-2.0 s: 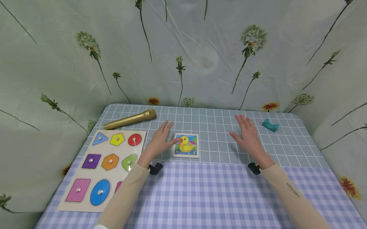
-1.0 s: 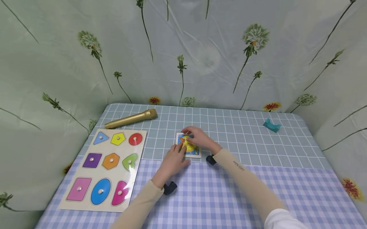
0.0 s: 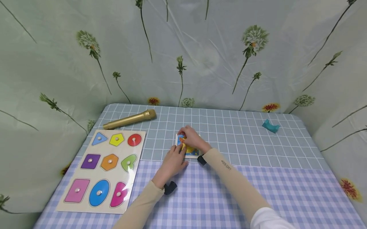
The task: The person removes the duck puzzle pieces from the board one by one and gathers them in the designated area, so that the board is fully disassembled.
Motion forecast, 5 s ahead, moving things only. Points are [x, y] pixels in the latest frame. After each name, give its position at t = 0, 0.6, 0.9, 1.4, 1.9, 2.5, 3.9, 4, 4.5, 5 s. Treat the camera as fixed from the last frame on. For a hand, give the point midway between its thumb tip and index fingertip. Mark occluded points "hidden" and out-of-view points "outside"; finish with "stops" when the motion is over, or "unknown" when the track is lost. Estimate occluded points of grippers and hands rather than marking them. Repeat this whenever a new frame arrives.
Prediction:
blue puzzle piece with orange beak: [181, 138] [192, 135] [210, 136] stops
puzzle piece with duck head: [187, 139] [187, 139] [187, 139] [187, 139] [188, 139] [187, 138] [217, 137] stops
left hand: [186, 155] [185, 155] [186, 156] [187, 153] [188, 154] [188, 154] [192, 152] stops
right hand: [178, 138] [190, 132] [209, 134] [208, 135] [186, 139] [185, 139] [220, 135] [218, 134] [193, 140] [193, 139]

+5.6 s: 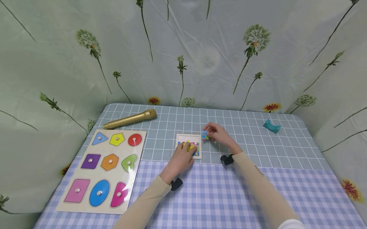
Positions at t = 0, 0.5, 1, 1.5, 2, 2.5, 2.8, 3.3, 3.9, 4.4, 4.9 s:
blue and green corner puzzle piece: [205, 135] [228, 138] stops
pink and yellow duck tail puzzle piece: [196, 145] [196, 145] [196, 145] [196, 145] [196, 144] [195, 144] [200, 144] [226, 146] stops
right hand: [205, 133] [227, 136] [228, 136] [200, 142] [196, 145] [195, 144] [200, 141] [227, 142] [229, 145] [207, 143] [190, 143]

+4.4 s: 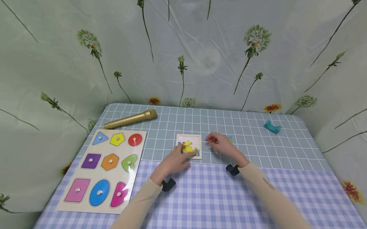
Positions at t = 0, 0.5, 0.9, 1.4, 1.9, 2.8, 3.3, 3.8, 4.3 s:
yellow duck body puzzle piece: [188, 146] [188, 146] [188, 145] [198, 142] [220, 144] stops
right hand: [207, 143] [190, 143] [188, 143] [197, 139] [221, 141] [213, 143] [188, 145] [183, 144] [184, 142]

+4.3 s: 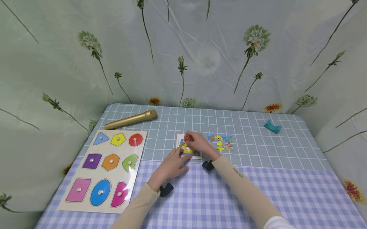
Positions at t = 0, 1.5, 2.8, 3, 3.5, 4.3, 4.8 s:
blue and yellow duck chest puzzle piece: [184, 144] [211, 145] hidden hidden [211, 146] stops
blue water corner puzzle piece: [196, 153] [196, 153] [195, 152] [195, 151] [219, 151] [231, 154] [231, 155]
right hand: [184, 142] [211, 145] [195, 150] [194, 149] [219, 147] [232, 154] [214, 150]

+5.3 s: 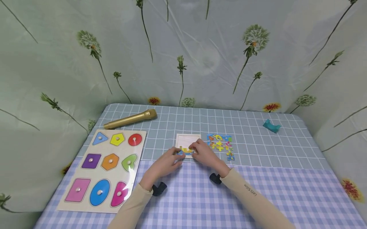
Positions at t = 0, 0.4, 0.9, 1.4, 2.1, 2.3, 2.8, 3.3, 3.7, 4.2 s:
yellow and blue duck belly puzzle piece: [188, 151] [187, 151] [194, 149] [216, 147] [219, 153] [219, 153] [219, 154] [220, 154] [220, 154] hidden
blue puzzle piece with green patch: [181, 152] [181, 152] [181, 152] [181, 152] [181, 152] [181, 152] [181, 152] [181, 151] [181, 150] [196, 147]
right hand: [190, 152] [190, 151] [197, 147] [219, 146] [221, 154] [221, 153] [213, 152] [182, 149] [181, 148] [197, 143]

